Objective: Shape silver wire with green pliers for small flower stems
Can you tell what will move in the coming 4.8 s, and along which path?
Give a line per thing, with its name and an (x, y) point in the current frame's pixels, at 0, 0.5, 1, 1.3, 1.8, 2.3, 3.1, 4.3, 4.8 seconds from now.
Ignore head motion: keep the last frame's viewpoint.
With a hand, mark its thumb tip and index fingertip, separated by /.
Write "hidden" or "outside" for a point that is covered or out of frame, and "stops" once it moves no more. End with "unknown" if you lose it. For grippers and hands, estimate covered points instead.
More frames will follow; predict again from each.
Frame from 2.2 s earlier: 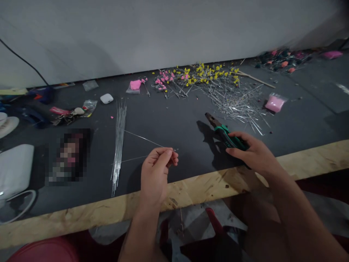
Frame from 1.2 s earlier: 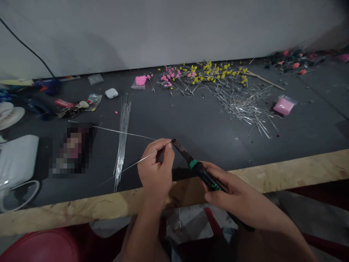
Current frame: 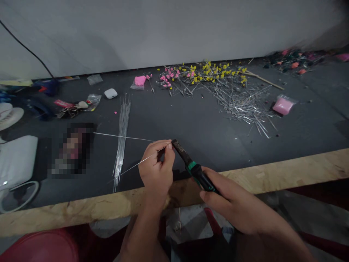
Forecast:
green and black pliers: (198, 174) (197, 173) (196, 176) (197, 176) (197, 176) (194, 175) (228, 142) (236, 140) (236, 140)
thin silver wire strands: (148, 147) (148, 146) (144, 142) (141, 148) (139, 155) (139, 146) (145, 146) (176, 148) (171, 152)
left hand: (168, 147)/(171, 146) (168, 145)/(170, 144) (163, 142)/(165, 142) (166, 146)/(169, 143) (167, 147)/(170, 143) (165, 144)/(169, 143) (165, 146)/(165, 145) (204, 157)/(204, 153) (197, 156)/(196, 155)
right hand: (201, 191)/(186, 172) (201, 190)/(186, 177) (201, 195)/(186, 174) (203, 193)/(188, 172) (202, 195)/(185, 174) (197, 196)/(190, 193) (226, 153)/(224, 153) (211, 154)/(208, 155) (207, 159)/(205, 165)

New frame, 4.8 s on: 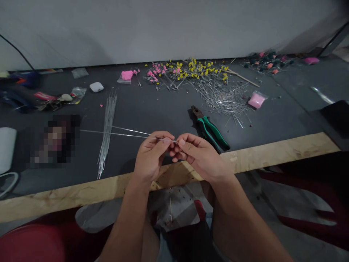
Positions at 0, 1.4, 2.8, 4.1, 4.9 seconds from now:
green and black pliers: (207, 127) (207, 127) (204, 126) (184, 156) (185, 153)
thin silver wire strands: (146, 135) (161, 123) (147, 137) (147, 135) (151, 132)
left hand: (170, 139)/(170, 140) (160, 137)/(163, 130) (147, 136)/(146, 134) (145, 132)/(144, 131) (142, 131)/(143, 126)
right hand: (177, 140)/(177, 147) (181, 130)/(180, 133) (202, 137)/(206, 129) (188, 176)/(175, 163) (188, 172)/(183, 166)

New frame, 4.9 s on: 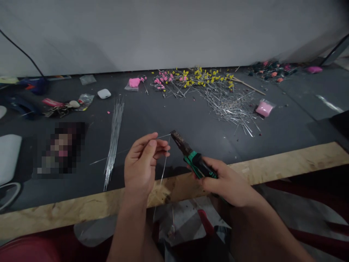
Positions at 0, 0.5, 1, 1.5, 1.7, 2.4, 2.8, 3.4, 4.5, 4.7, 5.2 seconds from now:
green and black pliers: (197, 164) (176, 154) (167, 157) (179, 157) (178, 167) (180, 171) (180, 172) (183, 173) (182, 167) (182, 168) (185, 162)
thin silver wire strands: (164, 141) (146, 133) (141, 135) (140, 127) (139, 131) (133, 139) (135, 146) (130, 147) (130, 144) (130, 145) (133, 136)
left hand: (156, 141)/(156, 136) (175, 149)/(179, 141) (181, 152)/(169, 149) (167, 147)/(179, 141) (151, 140)/(166, 132) (162, 141)/(158, 130) (165, 141)/(160, 137) (154, 137)/(156, 134) unknown
right hand: (203, 184)/(196, 178) (177, 172)/(175, 168) (168, 181)/(163, 168) (182, 191)/(178, 183) (189, 202)/(172, 187) (195, 204)/(174, 192) (196, 206)/(176, 192) (198, 209)/(178, 193) (196, 200)/(180, 186) (195, 201)/(178, 187) (198, 195)/(184, 180)

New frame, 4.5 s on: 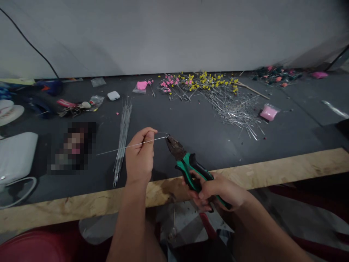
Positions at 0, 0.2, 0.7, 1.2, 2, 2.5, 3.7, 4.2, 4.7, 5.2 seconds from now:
green and black pliers: (190, 166) (189, 167) (193, 161) (194, 158) (190, 158) (188, 161) (189, 160) (188, 159) (182, 155) (189, 148)
thin silver wire strands: (141, 143) (141, 144) (144, 136) (145, 130) (144, 132) (141, 137) (141, 134) (142, 129) (141, 130) (150, 120)
right hand: (202, 199)/(187, 185) (201, 199)/(185, 186) (205, 193)/(190, 179) (206, 189)/(189, 174) (199, 190)/(186, 176) (201, 193)/(186, 179) (204, 193)/(188, 179) (203, 189)/(186, 178) (190, 182)/(179, 172) (197, 173)/(185, 164)

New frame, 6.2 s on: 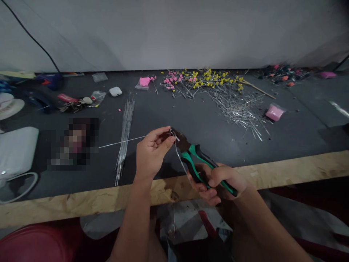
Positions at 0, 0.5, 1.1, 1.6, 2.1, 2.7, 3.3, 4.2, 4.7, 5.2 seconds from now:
green and black pliers: (194, 158) (190, 165) (193, 159) (194, 152) (194, 153) (196, 161) (193, 162) (198, 159) (195, 159) (194, 160)
thin silver wire strands: (144, 137) (142, 148) (143, 142) (148, 128) (150, 131) (142, 146) (140, 146) (144, 137) stops
left hand: (174, 138)/(170, 128) (164, 132)/(162, 132) (166, 138)/(170, 132) (171, 137)/(172, 131) (167, 143)/(171, 138) (166, 141)/(166, 137) (170, 139)/(165, 133) (165, 136)/(165, 126) (165, 136)/(170, 133) (168, 134)/(170, 128)
right hand: (213, 186)/(191, 178) (209, 196)/(188, 185) (210, 187)/(191, 177) (207, 178)/(193, 168) (207, 179)/(192, 169) (214, 192)/(194, 180) (210, 193)/(192, 182) (216, 192)/(194, 179) (213, 192)/(193, 178) (211, 192)/(194, 179)

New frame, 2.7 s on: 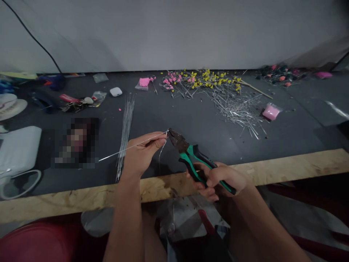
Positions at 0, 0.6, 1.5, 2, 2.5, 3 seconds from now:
green and black pliers: (193, 158) (190, 159) (196, 156) (192, 156) (191, 157) (192, 151)
thin silver wire strands: (142, 143) (139, 143) (144, 135) (143, 136) (142, 136) (147, 126)
left hand: (165, 139)/(165, 135) (168, 137)/(164, 132) (164, 134)/(164, 125) (163, 134)/(168, 131) (166, 132)/(168, 126) (169, 135)/(171, 130)
right hand: (210, 187)/(191, 176) (207, 188)/(189, 178) (212, 187)/(192, 175) (209, 186)/(190, 175) (207, 187)/(191, 176) (203, 177)/(188, 167)

